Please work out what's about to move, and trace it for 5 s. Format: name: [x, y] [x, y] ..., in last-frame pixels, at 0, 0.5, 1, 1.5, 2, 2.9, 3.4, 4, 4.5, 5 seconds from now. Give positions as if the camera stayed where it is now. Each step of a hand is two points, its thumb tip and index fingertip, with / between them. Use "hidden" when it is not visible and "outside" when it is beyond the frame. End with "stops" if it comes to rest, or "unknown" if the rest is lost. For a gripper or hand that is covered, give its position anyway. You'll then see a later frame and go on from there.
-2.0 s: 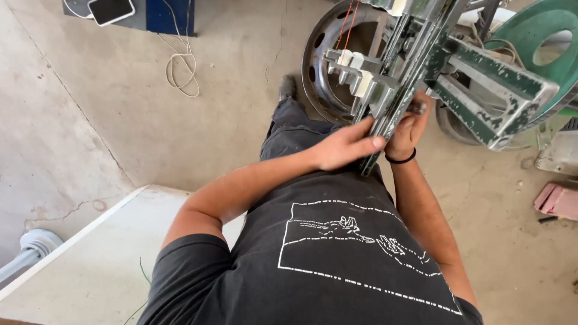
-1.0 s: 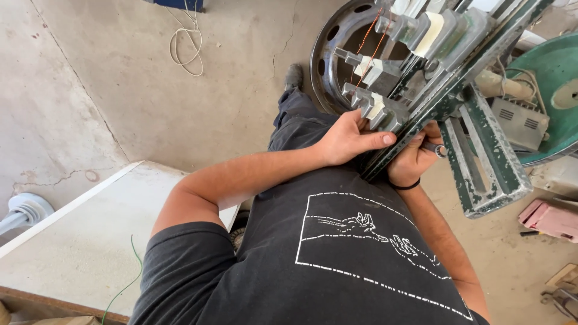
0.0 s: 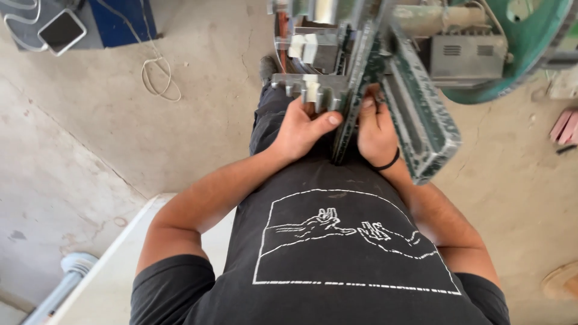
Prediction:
metal wrench: [377, 101] [354, 103] [359, 116] [365, 129] [370, 143] hidden hidden [373, 175] [330, 149] [284, 148]
green metal coil-winding frame with stepped formers: [361, 59] [347, 60] [364, 51] [374, 58] [386, 69] [403, 84] [403, 90] [398, 72] [417, 92] [389, 110]
left hand: [346, 113]/[336, 105] [340, 110]/[331, 109] [341, 109]/[335, 103] [340, 115]/[335, 101] [340, 120]/[334, 107] [341, 146]/[340, 117] [337, 155]/[344, 116] [325, 101]/[321, 82] [281, 70]/[299, 43] [159, 111]/[167, 104]
right hand: [368, 96]/[365, 85] [355, 115]/[349, 89] [352, 102]/[340, 96] [343, 140]/[349, 108] [340, 138]/[351, 130] [343, 122]/[351, 132] [344, 127]/[360, 142] [382, 131]/[374, 164] [345, 111]/[341, 123] [277, 146]/[283, 150]

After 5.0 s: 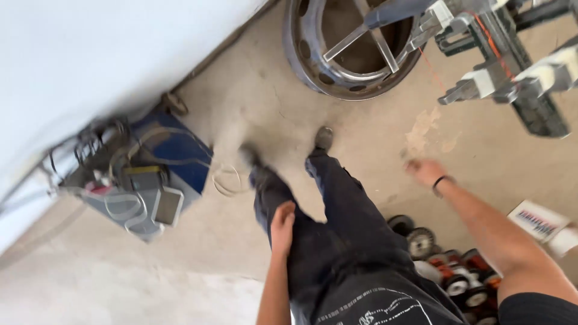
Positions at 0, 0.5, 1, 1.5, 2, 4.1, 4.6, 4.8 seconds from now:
metal wrench: [409, 162] [271, 233] [251, 253] [253, 252] [253, 255] [297, 244] [401, 235] [442, 213]
left hand: [292, 214]/[292, 202] [231, 266]/[233, 254] [222, 252]/[223, 253] [223, 248]/[223, 248] [224, 250]/[222, 250] [214, 250]/[217, 250] [323, 228]/[317, 217] [383, 233]/[377, 220]
right hand: [403, 166]/[407, 164] [266, 235]/[275, 242] [256, 254]/[260, 255] [256, 252]/[261, 255] [257, 255]/[262, 257] [298, 250]/[295, 246] [400, 243]/[396, 231] [442, 221]/[435, 206]

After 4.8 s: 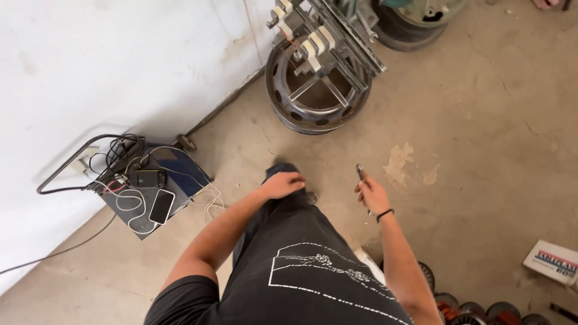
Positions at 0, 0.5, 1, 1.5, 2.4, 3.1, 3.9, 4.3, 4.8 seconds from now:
green metal coil-winding frame with stepped formers: [339, 32] [331, 41] [320, 49] [321, 57] [327, 36] [335, 29] [329, 61] [329, 55] [330, 49]
left hand: [305, 184]/[306, 180] [332, 79]/[330, 79] [350, 77]/[343, 86] [360, 60]/[362, 77] [334, 59]/[330, 70] [332, 55]/[334, 68] [338, 70]/[333, 78] [338, 64]/[336, 63] [338, 62]/[338, 64]
right hand: [361, 182]/[359, 175] [370, 64]/[365, 64] [355, 60]/[345, 54] [351, 66]/[341, 49] [345, 43]/[334, 42] [340, 58]/[329, 61] [353, 59]/[344, 62] [350, 47]/[343, 61] [339, 59]/[331, 59]

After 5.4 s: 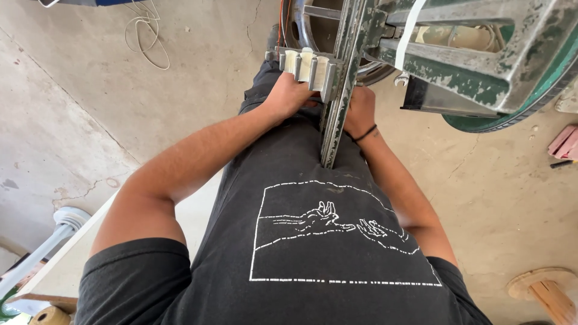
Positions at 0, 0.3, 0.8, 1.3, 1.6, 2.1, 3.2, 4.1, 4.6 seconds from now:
metal wrench: hidden hidden [355, 147] [361, 141] [362, 142] [359, 146] hidden [177, 132] [172, 120]
green metal coil-winding frame with stepped formers: [357, 38] [366, 39] [390, 45] [405, 41] [392, 46] [391, 51] [364, 84] stops
left hand: [325, 80]/[315, 73] [324, 88]/[314, 95] [326, 88]/[319, 87] [329, 81]/[322, 80] [320, 78]/[324, 74] [333, 83]/[329, 66] [141, 104]/[148, 99] [143, 126]/[153, 120] [146, 124]/[156, 112]
right hand: [337, 89]/[338, 97] [325, 102]/[338, 105] [325, 89]/[330, 88] [333, 82]/[336, 91] [342, 103]/[336, 97] [347, 108]/[337, 97] [242, 147]/[241, 147] [173, 137]/[176, 143] [169, 124]/[172, 132]

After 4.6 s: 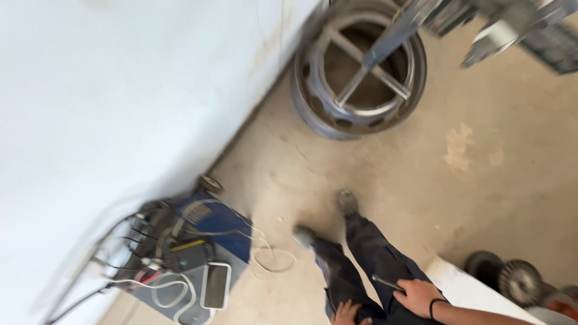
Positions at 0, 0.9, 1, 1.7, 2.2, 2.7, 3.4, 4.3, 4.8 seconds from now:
metal wrench: [389, 284] [511, 138] [526, 120] [522, 49] [551, 25] [562, 31] [574, 19] outside outside
green metal coil-winding frame with stepped formers: [515, 23] [515, 23] [515, 23] [431, 31] [424, 21] outside [442, 24] [426, 30] [432, 35]
left hand: [374, 317]/[362, 299] [472, 114]/[454, 101] [505, 86]/[483, 73] [556, 53]/[552, 31] [549, 53]/[551, 30] [575, 38]/[572, 16] [572, 67]/[560, 40] outside outside
right hand: [393, 291]/[404, 296] [518, 149]/[509, 151] [527, 130]/[518, 134] [532, 54]/[521, 57] [560, 29]/[549, 34] [570, 34]/[556, 39] [573, 14]/[550, 20] [494, 0]/outside outside

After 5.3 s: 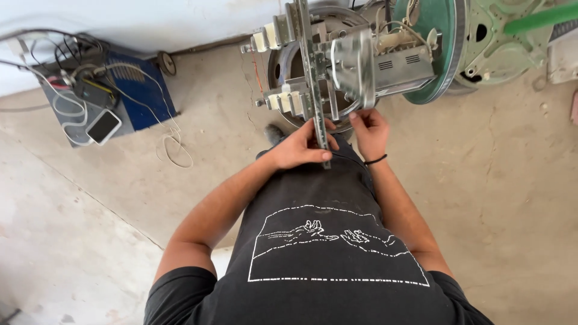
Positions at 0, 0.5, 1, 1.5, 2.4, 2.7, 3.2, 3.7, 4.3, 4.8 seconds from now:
metal wrench: [350, 83] [353, 86] hidden hidden [364, 112] [357, 116] [354, 119] stops
green metal coil-winding frame with stepped formers: [310, 68] [318, 71] [317, 65] [328, 60] [323, 65] [325, 68] stops
left hand: [329, 158]/[333, 128] [325, 123]/[311, 107] [317, 98]/[306, 93] [317, 97]/[304, 99] [324, 116]/[309, 99] [324, 126]/[326, 117] [349, 150]/[347, 138] [363, 166]/[356, 143] [356, 165]/[348, 144] [357, 170]/[344, 145]
right hand: [356, 113]/[360, 120] [356, 100]/[353, 106] [342, 75]/[342, 77] [385, 87]/[388, 82] [376, 134]/[363, 119] [367, 137]/[352, 122] [361, 141]/[347, 125] [356, 144]/[345, 125] [355, 139]/[345, 123] [356, 137]/[346, 122]

